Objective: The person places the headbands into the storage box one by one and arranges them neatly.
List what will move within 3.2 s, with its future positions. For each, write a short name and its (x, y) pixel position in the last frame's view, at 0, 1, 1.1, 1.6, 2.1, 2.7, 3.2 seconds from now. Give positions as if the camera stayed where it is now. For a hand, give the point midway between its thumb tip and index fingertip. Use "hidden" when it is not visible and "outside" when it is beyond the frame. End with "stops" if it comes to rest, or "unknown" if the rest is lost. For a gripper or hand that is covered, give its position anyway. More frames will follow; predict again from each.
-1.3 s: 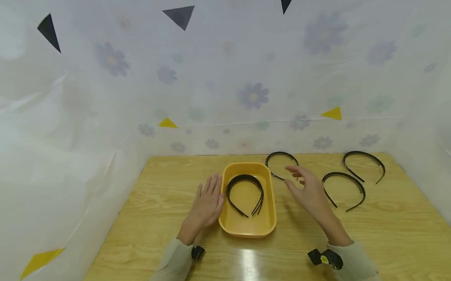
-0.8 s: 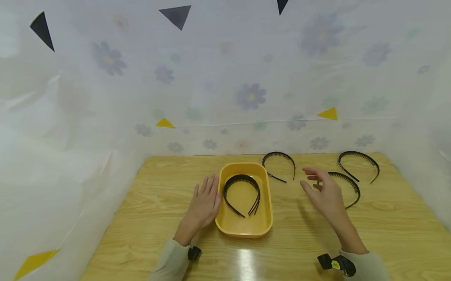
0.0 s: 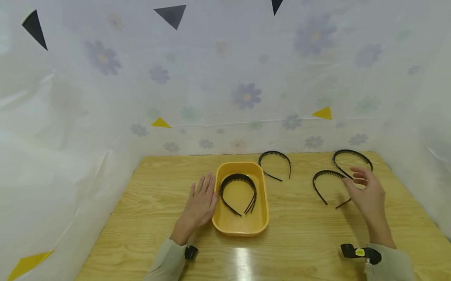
right hand: (350, 174) (350, 189) (351, 190) (354, 190) (353, 189) (351, 184) (347, 180)

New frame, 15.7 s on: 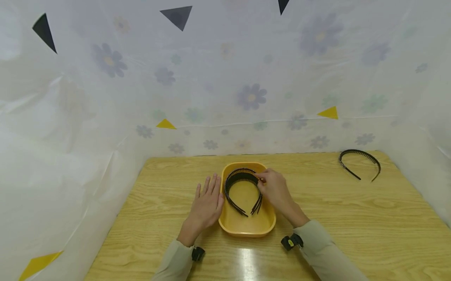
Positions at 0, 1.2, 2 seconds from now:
right hand: (259, 179) (257, 181) (269, 177)

